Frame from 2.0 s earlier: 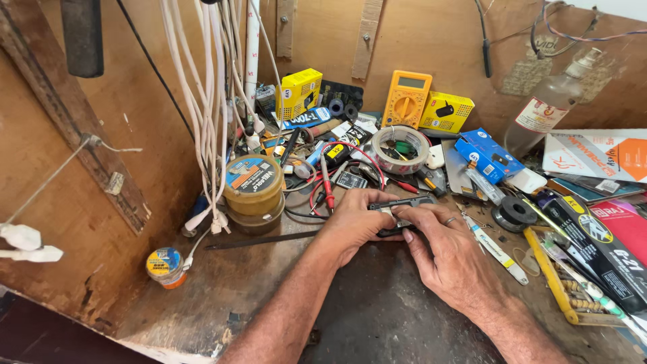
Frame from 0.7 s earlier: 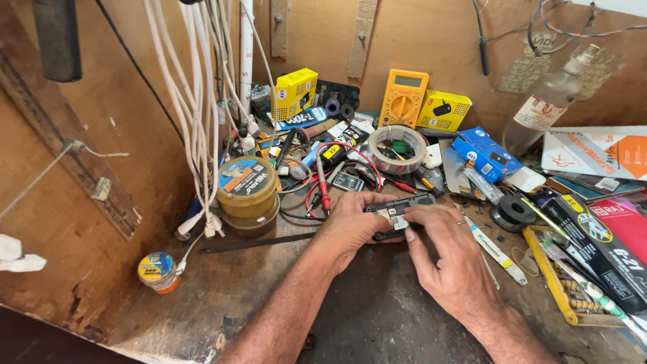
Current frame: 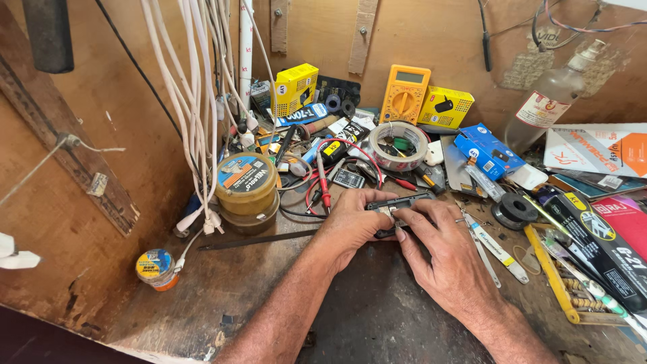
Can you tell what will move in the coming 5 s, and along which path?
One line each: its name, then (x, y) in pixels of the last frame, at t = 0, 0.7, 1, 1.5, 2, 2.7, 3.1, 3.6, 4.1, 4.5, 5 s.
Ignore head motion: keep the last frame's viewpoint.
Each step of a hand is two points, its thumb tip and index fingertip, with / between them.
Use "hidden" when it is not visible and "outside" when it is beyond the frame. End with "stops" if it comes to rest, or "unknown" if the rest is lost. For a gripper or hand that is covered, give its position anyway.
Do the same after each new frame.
black keypad mobile phone: (399, 214) (403, 213) (411, 215) (416, 215) (415, 216) (420, 215) (412, 207) (388, 207) (383, 204) (382, 206) (373, 202)
left hand: (392, 222)/(399, 202) (397, 215)/(400, 199) (404, 218)/(411, 201) (392, 212)/(396, 202) (391, 215)/(397, 197) (408, 225)/(404, 226) (409, 213)/(398, 201) (380, 191)/(369, 179) (379, 194)/(374, 175) (377, 196)/(373, 180) (365, 187)/(359, 177)
right hand: (400, 237)/(400, 215) (416, 229)/(422, 202) (449, 203)/(457, 185) (444, 206)/(443, 193) (434, 211)/(438, 200) (442, 213)/(450, 193) (422, 221)/(410, 217) (417, 222)/(403, 224) (411, 224)/(407, 206) (403, 232)/(410, 205) (387, 240)/(401, 210)

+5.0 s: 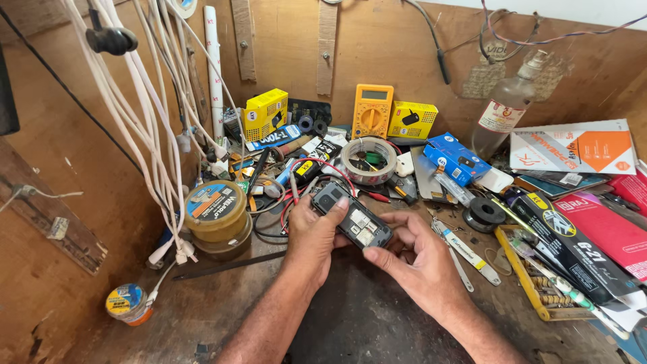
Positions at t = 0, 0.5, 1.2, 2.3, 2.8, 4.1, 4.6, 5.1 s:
black keypad mobile phone: (353, 215) (367, 214) (380, 211) (387, 207) stops
left hand: (344, 201)/(338, 192) (363, 214)/(355, 195) (370, 212)/(377, 205) (376, 222)/(368, 191) (384, 217)/(360, 191) (379, 216)/(381, 205) stops
right hand: (369, 252)/(380, 221) (368, 259)/(388, 217) (399, 230)/(397, 223) (405, 225)/(404, 216) (391, 237)/(400, 214) (408, 229)/(402, 219) (410, 226)/(403, 218) (399, 236)/(396, 223)

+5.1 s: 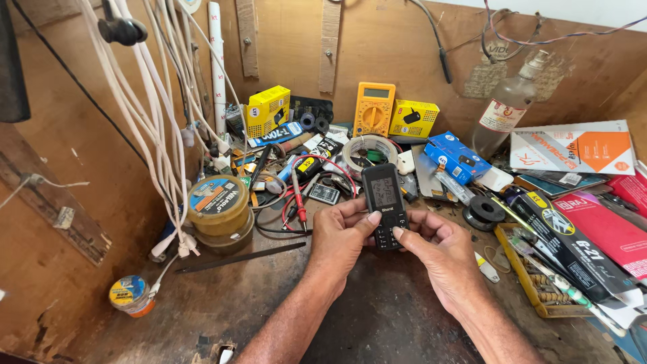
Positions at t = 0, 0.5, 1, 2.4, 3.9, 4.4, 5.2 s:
black keypad mobile phone: (386, 207) (390, 208) (385, 203) (374, 221) (382, 205) (392, 231) (390, 230)
left hand: (378, 214)/(379, 200) (380, 216)/(381, 201) (377, 210)/(384, 205) (375, 222)/(360, 209) (378, 221)/(375, 190) (378, 225)/(376, 206) (377, 225)/(373, 208)
right hand: (399, 234)/(396, 221) (385, 241)/(389, 228) (393, 232)/(400, 213) (416, 212)/(415, 203) (435, 197)/(434, 187) (404, 213)/(407, 209) (393, 218)/(398, 218)

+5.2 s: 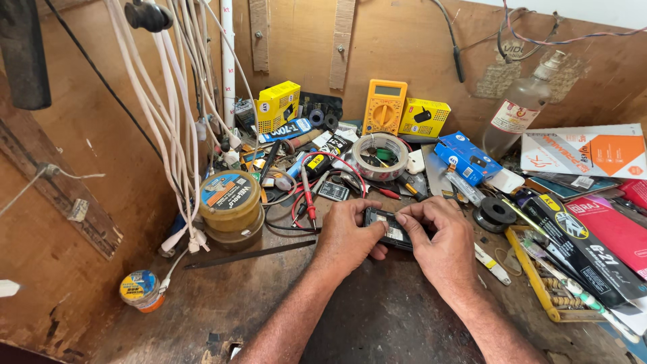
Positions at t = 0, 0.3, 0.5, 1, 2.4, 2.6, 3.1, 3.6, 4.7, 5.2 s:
right hand: (400, 218)/(405, 217) (399, 219)/(404, 218) (398, 220)/(403, 218) (400, 224)/(401, 217) (402, 218)/(407, 218) (402, 220)/(406, 219) (399, 226)/(401, 219) (408, 225)/(406, 212) (396, 251)/(401, 221) (399, 243)/(408, 210)

